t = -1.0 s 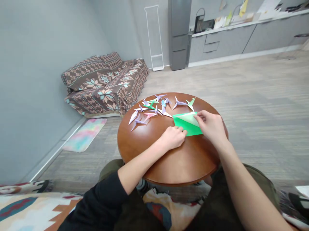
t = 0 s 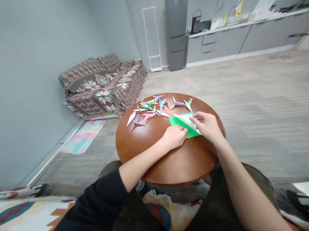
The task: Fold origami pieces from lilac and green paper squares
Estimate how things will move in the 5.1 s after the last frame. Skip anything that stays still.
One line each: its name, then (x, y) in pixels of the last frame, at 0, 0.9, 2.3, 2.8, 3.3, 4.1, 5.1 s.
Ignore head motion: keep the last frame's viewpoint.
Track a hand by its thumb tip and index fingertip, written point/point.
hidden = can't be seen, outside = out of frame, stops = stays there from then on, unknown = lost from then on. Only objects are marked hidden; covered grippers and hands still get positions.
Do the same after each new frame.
bright green paper square: (184, 126) (185, 130) (177, 140) (176, 134) (183, 149) (169, 122) (163, 140)
stack of pale and bright green paper squares: (188, 121) (189, 122) (192, 133) (190, 125) (191, 135) (198, 129) (193, 123)
left hand: (188, 138)/(184, 135) (184, 139)/(186, 138) (177, 133)/(174, 126) (175, 121)/(174, 120) (174, 126)/(173, 128) (157, 117)/(158, 117) (160, 147)/(162, 132)
right hand: (190, 118)/(191, 121) (192, 116)/(192, 119) (193, 125)/(200, 112) (192, 122)/(193, 121) (193, 131)/(195, 130) (201, 127)/(202, 126) (172, 150)/(165, 138)

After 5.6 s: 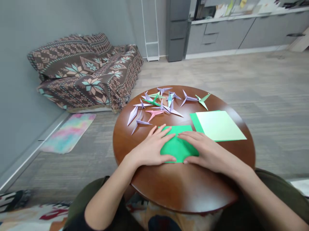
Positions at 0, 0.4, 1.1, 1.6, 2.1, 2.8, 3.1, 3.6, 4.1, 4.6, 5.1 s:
bright green paper square: (178, 145) (181, 139) (176, 131) (181, 137) (184, 138) (184, 138) (184, 138) (182, 148) (191, 162) (186, 166) (188, 167)
left hand: (176, 162)/(178, 135) (173, 147)/(178, 140) (159, 120)/(175, 127) (166, 128)/(175, 130) (172, 131)/(172, 134) (172, 130)/(172, 135) (172, 130)/(172, 135) (175, 142)/(176, 140) (190, 160)/(186, 162) (187, 145)/(180, 144) (189, 149)/(182, 146)
right hand: (184, 158)/(176, 138) (185, 150)/(178, 129) (191, 142)/(185, 140) (191, 135)/(194, 140) (194, 131)/(194, 130) (194, 131)/(196, 136) (194, 130)/(198, 137) (187, 140)/(192, 145) (191, 139)/(194, 143) (184, 144)/(186, 146) (184, 145)/(188, 148)

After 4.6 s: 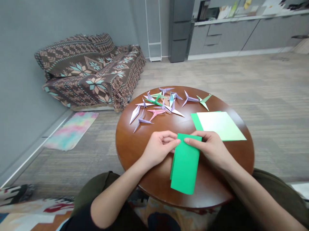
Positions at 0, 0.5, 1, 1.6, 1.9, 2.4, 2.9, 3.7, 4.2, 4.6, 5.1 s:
bright green paper square: (186, 163) (187, 164) (188, 165) (182, 145) (181, 137) (179, 135) (179, 136) (182, 140) (185, 145) (188, 149) (188, 146)
left hand: (187, 143)/(181, 142) (189, 146)/(183, 144) (188, 147)/(182, 146) (174, 132)/(169, 132) (178, 139)/(177, 132) (177, 138)/(177, 132) (177, 138)/(178, 134) (177, 148)/(178, 140) (181, 157)/(179, 137) (182, 160)/(182, 140) (184, 157)/(182, 138)
right hand: (184, 142)/(186, 145) (184, 143)/(188, 146) (183, 142)/(188, 146) (178, 148)/(184, 133) (180, 147)/(185, 130) (179, 149)/(183, 132) (179, 150)/(183, 131) (181, 147)/(186, 127) (186, 140)/(188, 131) (187, 140)/(189, 131) (189, 137)/(191, 132)

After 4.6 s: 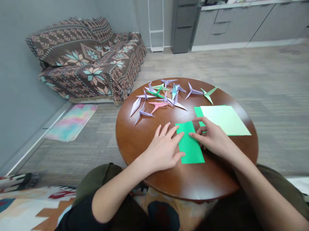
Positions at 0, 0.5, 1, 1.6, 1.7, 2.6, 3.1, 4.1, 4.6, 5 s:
right hand: (190, 134)/(192, 125) (192, 131)/(193, 126) (192, 131)/(194, 126) (192, 131)/(194, 127) (192, 131)/(193, 127) (193, 131)/(193, 127) (192, 131)/(193, 127) (192, 131)/(194, 127) (192, 135)/(193, 127) (193, 139)/(194, 129)

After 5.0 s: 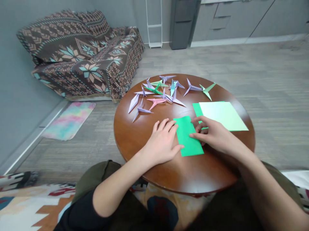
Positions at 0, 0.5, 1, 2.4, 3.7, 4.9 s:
right hand: (191, 135)/(191, 125) (191, 136)/(191, 124) (191, 136)/(191, 124) (189, 142)/(188, 123) (190, 143)/(188, 125) (187, 137)/(181, 125)

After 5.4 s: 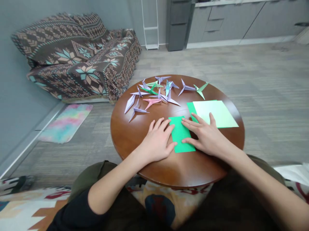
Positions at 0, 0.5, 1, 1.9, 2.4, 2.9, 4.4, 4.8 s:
left hand: (176, 143)/(175, 127) (179, 149)/(175, 127) (178, 149)/(175, 127) (178, 148)/(174, 127) stops
right hand: (183, 138)/(180, 122) (181, 147)/(180, 124) (180, 131)/(175, 123) (185, 132)/(187, 128) (192, 154)/(194, 151) (179, 147)/(175, 124) (184, 130)/(182, 125) (188, 137)/(186, 135)

